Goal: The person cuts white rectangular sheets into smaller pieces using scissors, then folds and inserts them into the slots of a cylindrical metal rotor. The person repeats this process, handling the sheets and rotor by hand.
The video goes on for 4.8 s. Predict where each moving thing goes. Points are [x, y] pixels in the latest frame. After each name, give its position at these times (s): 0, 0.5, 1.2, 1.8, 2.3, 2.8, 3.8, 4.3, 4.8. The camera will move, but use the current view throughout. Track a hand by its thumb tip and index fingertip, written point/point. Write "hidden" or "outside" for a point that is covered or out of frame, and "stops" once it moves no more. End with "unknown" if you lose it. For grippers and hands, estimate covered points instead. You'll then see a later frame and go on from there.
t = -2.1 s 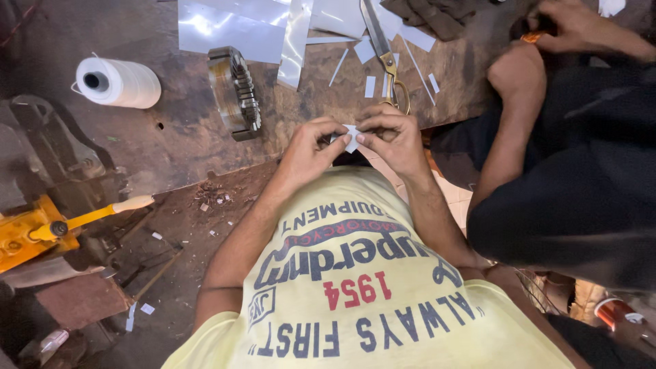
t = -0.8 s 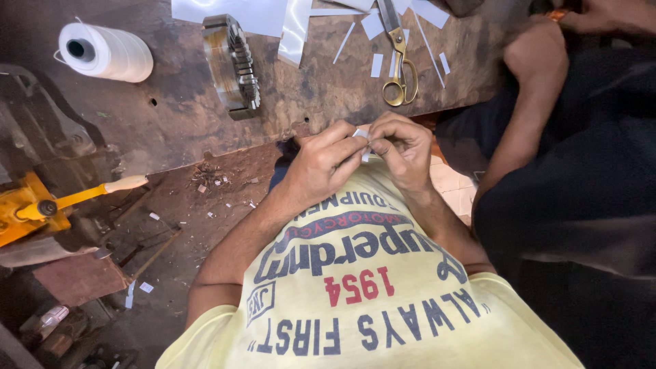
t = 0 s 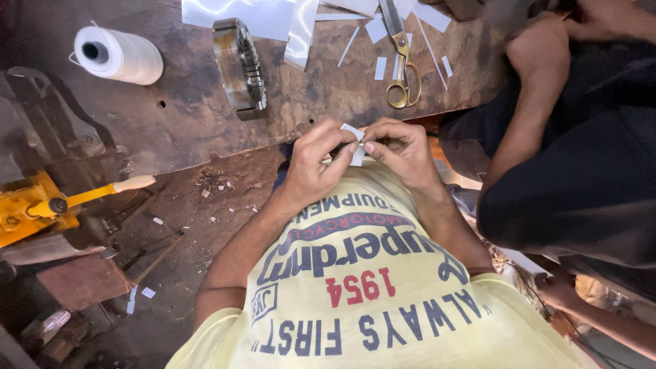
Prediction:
small white sheet piece: [357, 155] [353, 155] [353, 149] [363, 151] [384, 153] [380, 147] [366, 136] [344, 145] [346, 147]
small white sheet piece: [352, 131] [345, 138] [339, 136] [348, 137] [355, 136] [361, 136] [309, 142] [308, 167] hidden
left hand: [352, 147]/[354, 138] [345, 152]/[350, 139] [342, 157]/[343, 144] [349, 154]/[348, 144] [372, 165]/[370, 148] [360, 154]/[356, 145] [328, 141]/[325, 138] [333, 157]/[334, 137] [337, 156]/[334, 151]
right hand: [366, 146]/[363, 141] [360, 149]/[359, 144] [362, 148]/[364, 143] [371, 148]/[372, 140] [376, 154]/[379, 148] [400, 145]/[392, 130] [366, 154]/[377, 136] [354, 147]/[359, 142] [350, 156]/[352, 148]

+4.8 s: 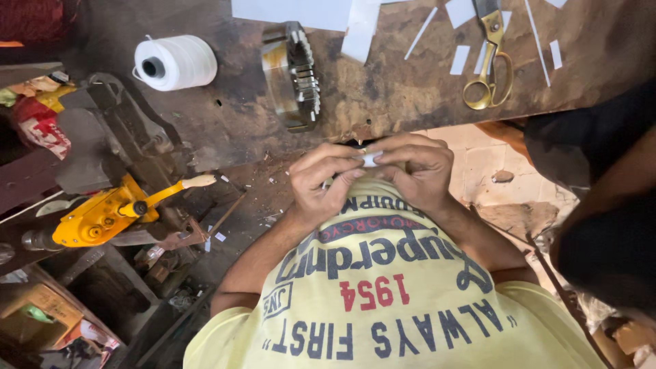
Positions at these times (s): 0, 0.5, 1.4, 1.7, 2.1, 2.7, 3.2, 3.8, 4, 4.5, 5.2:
slotted cylindrical metal rotor: [290, 77] [290, 77] [283, 113] [279, 121] [292, 126] [294, 100] [282, 101] [277, 105] [281, 106] [274, 104] [327, 52]
small white sheet piece: [372, 159] [373, 142] [333, 134] [323, 137] [335, 135] [347, 128] [326, 106] [326, 101] [326, 103] [329, 107] hidden
left hand: [361, 169]/[359, 163] [341, 148]/[337, 125] [260, 129]/[241, 93] [255, 146]/[233, 111] [272, 167]/[257, 129] [287, 145]/[252, 92] [266, 144]/[242, 93] [272, 141]/[246, 92] [278, 142]/[252, 95] [291, 142]/[259, 93] [337, 122]/[258, 76]
right hand: [376, 167]/[378, 160] [383, 145]/[391, 143] [340, 138]/[343, 134] [330, 139]/[332, 136] [343, 136]/[346, 135] [356, 130]/[358, 129] [334, 106]/[339, 102] [330, 108]/[332, 103] [336, 107]/[332, 102] [340, 102]/[346, 84] [339, 106]/[342, 78]

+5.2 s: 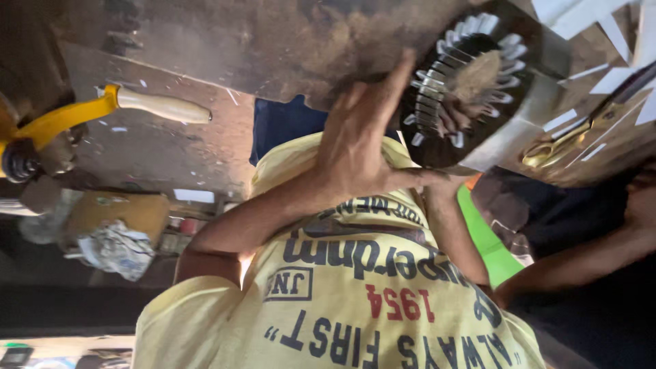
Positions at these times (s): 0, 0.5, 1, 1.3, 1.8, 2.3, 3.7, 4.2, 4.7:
slotted cylindrical metal rotor: [480, 87] [414, 77] stops
gold-handled scissors: [584, 125] [584, 125] [597, 171] outside outside outside hidden hidden hidden
left hand: [441, 184]/[399, 56] [422, 167]/[387, 49] [402, 230]/[398, 180] [509, 353]/[538, 305] [507, 321]/[488, 290] [357, 332]/[351, 288] [160, 192]/[152, 170] [156, 184]/[147, 161] [167, 171]/[160, 142]
right hand: [416, 130]/[440, 103] [480, 120]/[515, 101] [567, 143]/[623, 137] [501, 242]/[493, 219] [525, 303]/[626, 334] [614, 257]/[643, 245] [646, 223]/outside [641, 227]/outside [629, 232]/outside

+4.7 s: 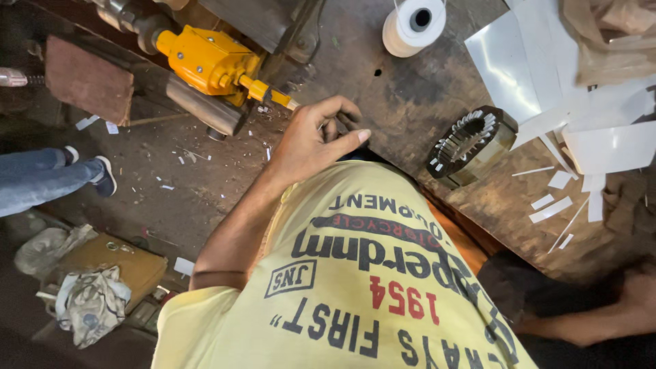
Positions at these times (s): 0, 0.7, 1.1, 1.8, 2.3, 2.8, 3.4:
gold-handled scissors: hidden hidden [578, 214] [541, 181] stops
left hand: [364, 138]/[359, 123] [389, 134]/[383, 123] [458, 141]/[457, 129] outside outside outside outside
right hand: [640, 259]/outside [619, 252]/[644, 238] [602, 216]/[629, 199] outside outside outside outside

